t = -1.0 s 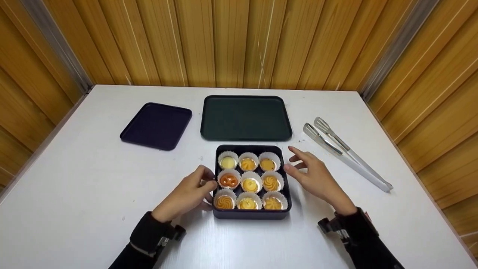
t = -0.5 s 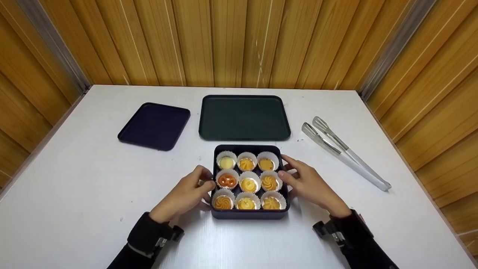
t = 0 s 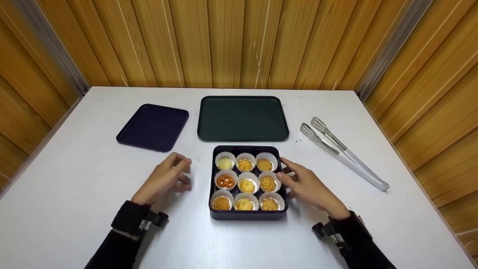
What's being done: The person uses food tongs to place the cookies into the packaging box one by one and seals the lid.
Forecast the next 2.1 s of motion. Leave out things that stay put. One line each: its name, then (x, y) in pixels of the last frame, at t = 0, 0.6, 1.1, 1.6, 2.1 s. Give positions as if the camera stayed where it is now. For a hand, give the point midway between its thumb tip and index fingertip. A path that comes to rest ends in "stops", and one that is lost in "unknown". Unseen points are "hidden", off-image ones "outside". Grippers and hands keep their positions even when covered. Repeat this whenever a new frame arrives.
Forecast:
dark purple square lid: (153, 127) (153, 127) (155, 128) (153, 128) (165, 112)
left hand: (193, 165) (152, 152) (146, 148) (132, 142) (139, 127)

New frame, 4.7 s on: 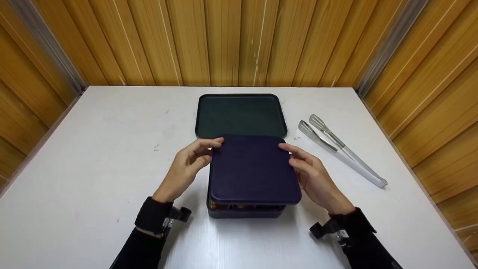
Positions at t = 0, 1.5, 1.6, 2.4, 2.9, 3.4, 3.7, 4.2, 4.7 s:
dark purple square lid: (253, 169) (248, 172) (247, 172) (245, 174) stops
left hand: (220, 154) (222, 166) (221, 166) (221, 165) (227, 160) stops
right hand: (289, 155) (282, 162) (282, 162) (280, 164) (273, 168) unknown

